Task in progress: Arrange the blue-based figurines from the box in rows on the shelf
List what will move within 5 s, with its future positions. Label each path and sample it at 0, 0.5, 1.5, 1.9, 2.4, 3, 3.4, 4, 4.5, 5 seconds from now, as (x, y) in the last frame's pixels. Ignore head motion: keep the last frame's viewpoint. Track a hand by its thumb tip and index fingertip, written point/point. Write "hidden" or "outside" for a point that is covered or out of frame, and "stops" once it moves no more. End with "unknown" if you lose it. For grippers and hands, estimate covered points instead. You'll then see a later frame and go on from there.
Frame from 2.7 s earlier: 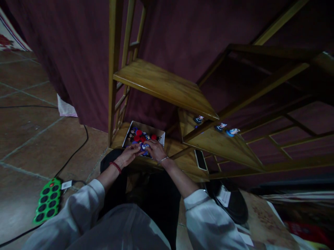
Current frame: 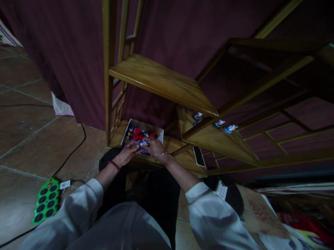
small white figurine with blue-purple base: (144, 144) (145, 144) (144, 143) (143, 143) (144, 144) (144, 144) (144, 144) (144, 145) (145, 150) (158, 158)
left hand: (140, 147)/(139, 144) (141, 148)/(140, 146) (140, 146)/(140, 141) (139, 145)/(140, 142) (139, 145)/(140, 143) (140, 146)/(139, 146) (140, 146)/(139, 145) (140, 146)/(139, 145) (141, 151)/(140, 150) (152, 158)/(153, 158)
right hand: (144, 145)/(142, 141) (144, 145)/(143, 142) (143, 145)/(143, 140) (143, 145)/(143, 140) (144, 146)/(143, 140) (144, 146)/(143, 141) (144, 145)/(143, 142) (144, 146)/(143, 143) (145, 151)/(144, 147) (157, 159)/(157, 154)

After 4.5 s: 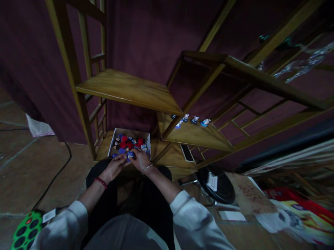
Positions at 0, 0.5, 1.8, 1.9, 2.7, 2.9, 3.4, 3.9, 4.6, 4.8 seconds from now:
small white figurine with blue-purple base: (130, 156) (143, 161) (181, 153) (183, 153) (204, 149) (206, 148) (206, 142) (201, 133) (196, 127) (195, 127)
left hand: (127, 158)/(126, 157) (138, 163)/(139, 162) (180, 159)/(180, 158) (182, 158)/(181, 158) (203, 154)/(202, 151) (203, 153)/(204, 150) (205, 150)/(209, 146) (200, 143)/(202, 135) (198, 139)/(194, 130) (198, 138)/(195, 132)
right hand: (131, 157)/(129, 153) (143, 162)/(142, 157) (185, 159)/(182, 150) (185, 159)/(183, 150) (206, 158)/(205, 149) (208, 156)/(206, 148) (204, 149)/(204, 143) (201, 139)/(199, 134) (193, 133)/(192, 129) (192, 132)/(191, 129)

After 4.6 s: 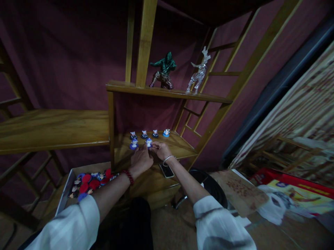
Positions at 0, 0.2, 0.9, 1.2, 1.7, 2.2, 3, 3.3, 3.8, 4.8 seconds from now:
left hand: (150, 156)/(147, 147) (149, 155)/(148, 149) (148, 155)/(149, 151) (148, 156)/(150, 151) (150, 157)/(151, 157) stops
right hand: (149, 149)/(148, 146) (149, 149)/(148, 146) (149, 148)/(148, 144) (149, 146)/(149, 139) (147, 143)/(147, 140) (148, 143)/(148, 140) (148, 144)/(146, 140) (148, 143)/(145, 140) (148, 144)/(145, 138) (150, 148)/(148, 141)

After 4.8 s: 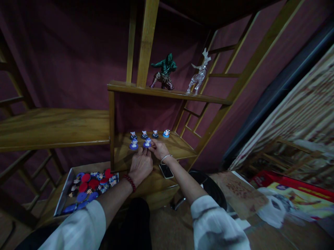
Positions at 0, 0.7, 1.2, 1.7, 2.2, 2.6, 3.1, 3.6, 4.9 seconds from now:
left hand: (150, 158)/(150, 155) (150, 157)/(150, 153) (150, 157)/(150, 153) (149, 157)/(149, 154) (148, 158)/(148, 155) (147, 158)/(149, 154) (147, 158)/(148, 151) (147, 157)/(149, 151) (145, 164)/(149, 164)

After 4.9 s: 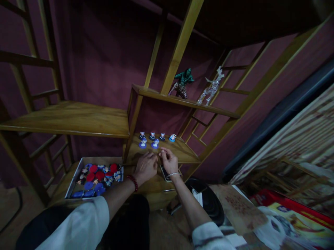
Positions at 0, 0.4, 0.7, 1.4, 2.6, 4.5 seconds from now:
left hand: (154, 163)/(157, 163) (149, 174)/(153, 173) (136, 184)/(140, 181) (96, 198)/(103, 190) (93, 185)/(97, 183) (98, 177)/(102, 176)
right hand: (163, 151)/(161, 148) (154, 162)/(152, 158) (140, 173)/(137, 169) (105, 193)/(98, 187) (108, 182)/(104, 176) (109, 182)/(107, 173)

